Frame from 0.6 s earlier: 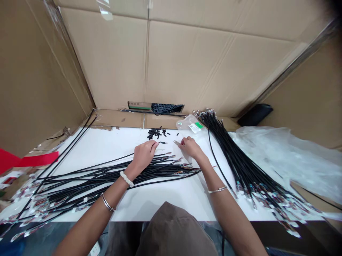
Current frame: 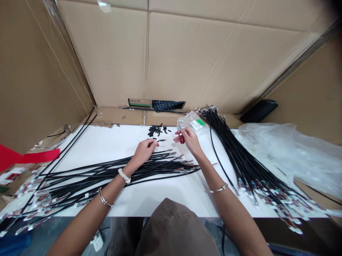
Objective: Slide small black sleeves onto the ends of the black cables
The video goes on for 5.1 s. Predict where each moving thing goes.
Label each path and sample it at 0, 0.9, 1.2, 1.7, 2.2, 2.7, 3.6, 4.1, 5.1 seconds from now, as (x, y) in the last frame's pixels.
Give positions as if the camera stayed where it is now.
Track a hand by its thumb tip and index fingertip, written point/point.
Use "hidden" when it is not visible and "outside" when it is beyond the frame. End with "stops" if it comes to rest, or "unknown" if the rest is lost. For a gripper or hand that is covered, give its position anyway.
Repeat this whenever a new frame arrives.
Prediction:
small metal snips with red handle: (181, 138) (164, 141) (163, 141) (167, 141) (166, 141) (165, 141) stops
right hand: (181, 129)/(179, 134) (162, 142)/(161, 140) (162, 142)/(161, 141) (165, 142)/(164, 141) (165, 142)/(163, 141) (164, 143)/(162, 142) (164, 142)/(163, 140) (163, 142)/(162, 140) (161, 141)/(160, 141)

